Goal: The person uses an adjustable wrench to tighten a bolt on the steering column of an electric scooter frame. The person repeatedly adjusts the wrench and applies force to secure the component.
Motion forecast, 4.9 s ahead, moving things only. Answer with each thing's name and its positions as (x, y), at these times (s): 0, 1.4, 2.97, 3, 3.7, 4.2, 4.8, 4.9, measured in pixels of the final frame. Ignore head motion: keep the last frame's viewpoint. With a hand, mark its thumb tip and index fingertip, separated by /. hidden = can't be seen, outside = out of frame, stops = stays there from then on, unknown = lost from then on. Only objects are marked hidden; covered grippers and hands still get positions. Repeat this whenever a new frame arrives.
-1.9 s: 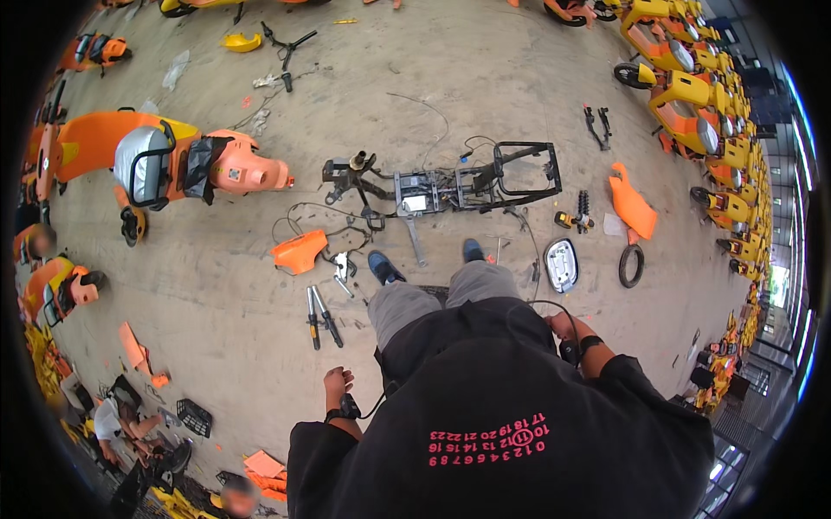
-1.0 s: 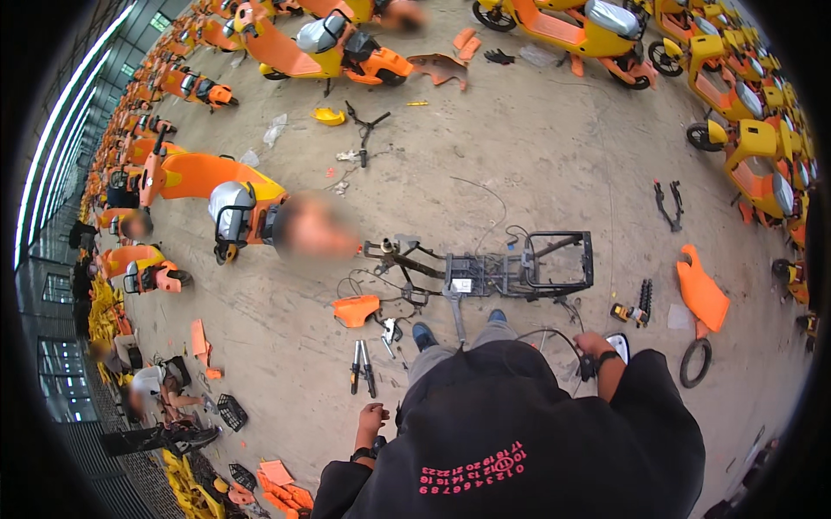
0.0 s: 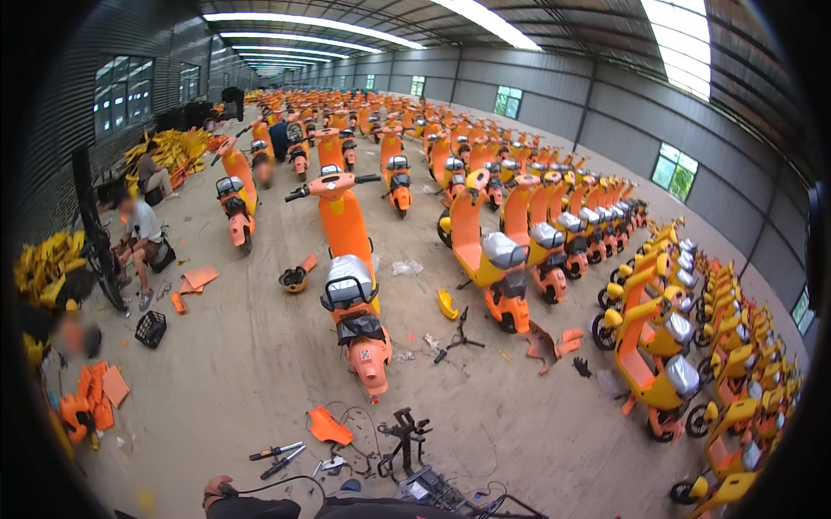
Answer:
large silver adjustable wrench: (393, 503) (393, 503) (392, 509) (395, 509) (396, 514) (397, 496) (383, 493) (380, 488)
left hand: (230, 477)/(226, 478) outside (331, 472)/(325, 475) (330, 470)/(324, 475) (337, 506)/(332, 502) outside/(338, 516) (361, 485)/(362, 479) (367, 472)/(370, 470)
right hand: (478, 481)/(477, 481) outside (387, 513)/(389, 517) (386, 511)/(388, 515) (397, 495)/(392, 502) (401, 476)/(391, 484) (390, 478)/(378, 486) (386, 476)/(376, 481)

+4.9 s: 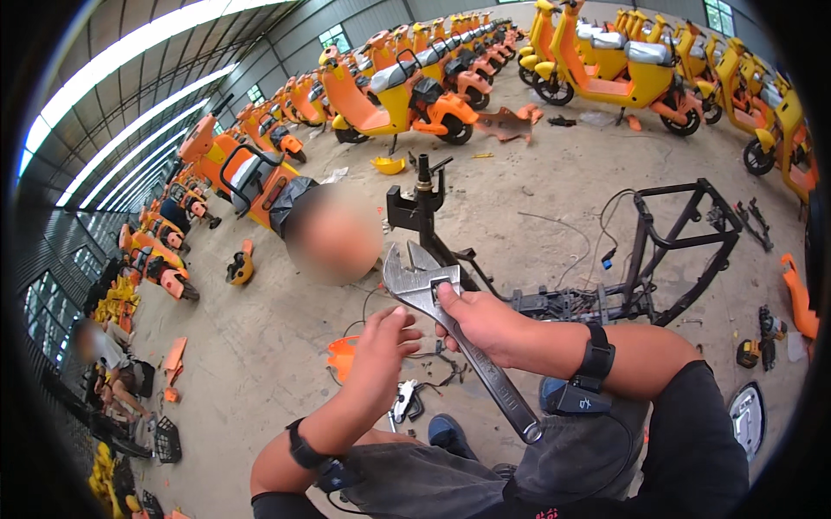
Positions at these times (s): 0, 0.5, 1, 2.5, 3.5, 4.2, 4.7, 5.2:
large silver adjustable wrench: (461, 337) (448, 276) (446, 248) (437, 243) (432, 252) (435, 263) (438, 267) (441, 272)
left hand: (395, 310)/(407, 312) (424, 281)/(461, 293) (438, 252)/(476, 274) (489, 269)/(496, 303) (476, 279)/(483, 307) (471, 284)/(474, 310) stops
right hand: (441, 289)/(436, 322) (439, 252)/(428, 281) (462, 218)/(446, 258) (474, 202)/(461, 241) (445, 216)/(429, 255) (446, 225)/(430, 258) (444, 231)/(431, 259) (451, 228)/(432, 255)

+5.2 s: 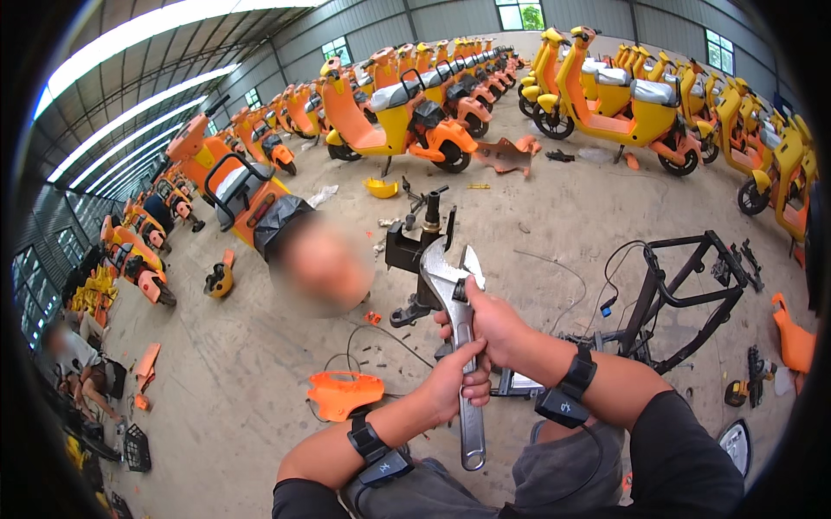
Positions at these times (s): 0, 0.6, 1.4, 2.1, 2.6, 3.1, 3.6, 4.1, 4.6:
large silver adjustable wrench: (462, 340) (466, 354) (424, 338) (390, 304) (377, 295) (381, 274) (399, 279) stops
left hand: (480, 342)/(482, 367) (486, 344)/(487, 371) (426, 346)/(442, 358) (379, 347)/(385, 361) (356, 333)/(357, 350) (375, 333)/(349, 315) (393, 328)/(373, 322) (400, 329)/(379, 321) (404, 327)/(379, 315)
right hand: (465, 278)/(441, 305) (474, 281)/(443, 316) (408, 263)/(401, 285) (409, 246)/(384, 264) (399, 245)/(380, 258) (405, 240)/(383, 255) (417, 237)/(405, 251) (418, 243)/(415, 249) (419, 241)/(413, 253)

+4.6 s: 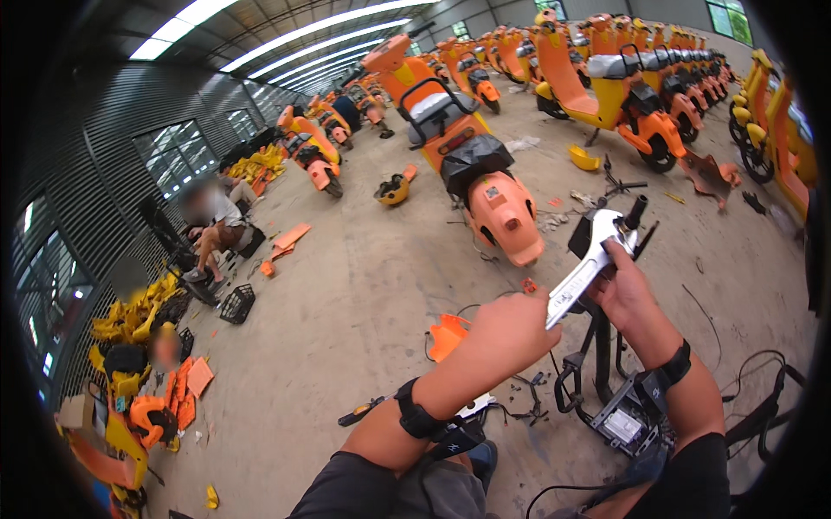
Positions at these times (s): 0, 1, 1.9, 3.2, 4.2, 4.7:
large silver adjustable wrench: (580, 272) (576, 267) (573, 279) (573, 281) (571, 265) (573, 292)
left hand: (555, 327)/(539, 300) (552, 323)/(540, 294) (563, 331)/(550, 286) (565, 334)/(557, 286) (552, 317)/(557, 279) (578, 323)/(571, 316)

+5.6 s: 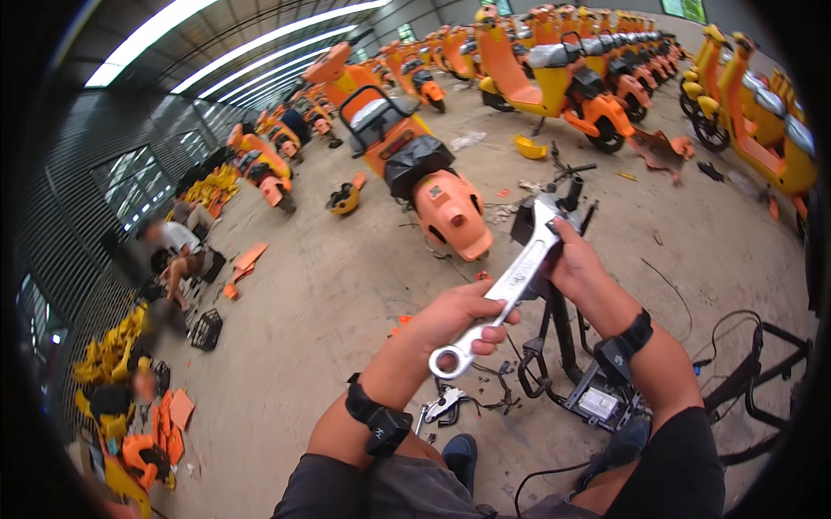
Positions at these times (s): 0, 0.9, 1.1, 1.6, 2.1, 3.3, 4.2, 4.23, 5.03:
large silver adjustable wrench: (512, 283) (520, 286) (522, 289) (522, 293) (520, 298) (496, 281) (530, 314) (525, 322) (582, 342)
left hand: (503, 304)/(518, 287) (513, 306)/(525, 296) (517, 308)/(527, 300) (518, 310)/(525, 302) (520, 318)/(529, 308) (485, 304)/(500, 293) (531, 351)/(531, 354) (529, 360)/(528, 363) (609, 388)/(586, 368)
right hand: (555, 220)/(543, 227) (557, 217)/(546, 224) (556, 219)/(547, 224) (560, 216)/(542, 230) (552, 223)/(540, 236) (542, 224)/(532, 239) (536, 252)/(526, 272) (532, 260)/(524, 281) (565, 301)/(568, 316)

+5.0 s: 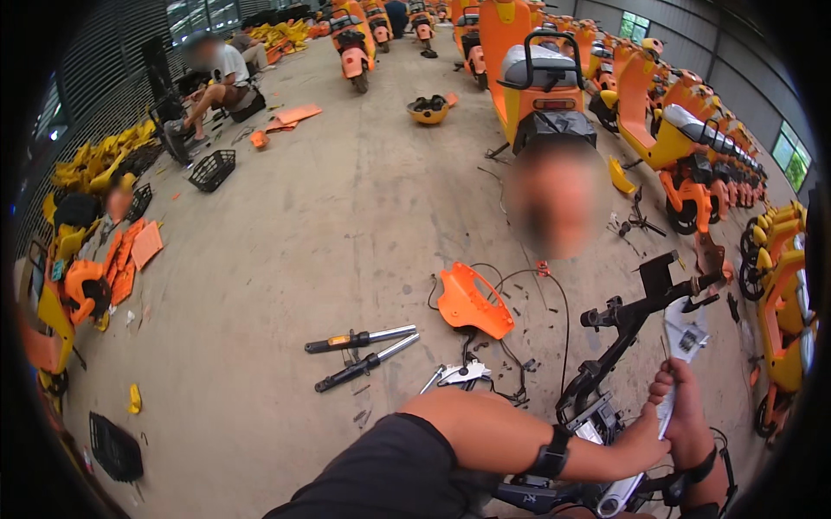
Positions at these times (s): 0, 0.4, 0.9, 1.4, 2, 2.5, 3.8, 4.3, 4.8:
large silver adjustable wrench: (666, 396) (727, 474) hidden hidden outside (673, 478) outside hidden hidden
black plastic lattice basket: hidden hidden hidden hidden hidden outside (471, 514) (531, 423) (433, 193)
left hand: (666, 439)/(650, 415) (693, 487)/(694, 474) (647, 433)/(646, 429) (598, 454)/(601, 448) outside outside outside (486, 474)/(477, 466) (438, 181)/(393, 120)
right hand: (675, 358)/(670, 371) (750, 434)/(740, 454) unknown

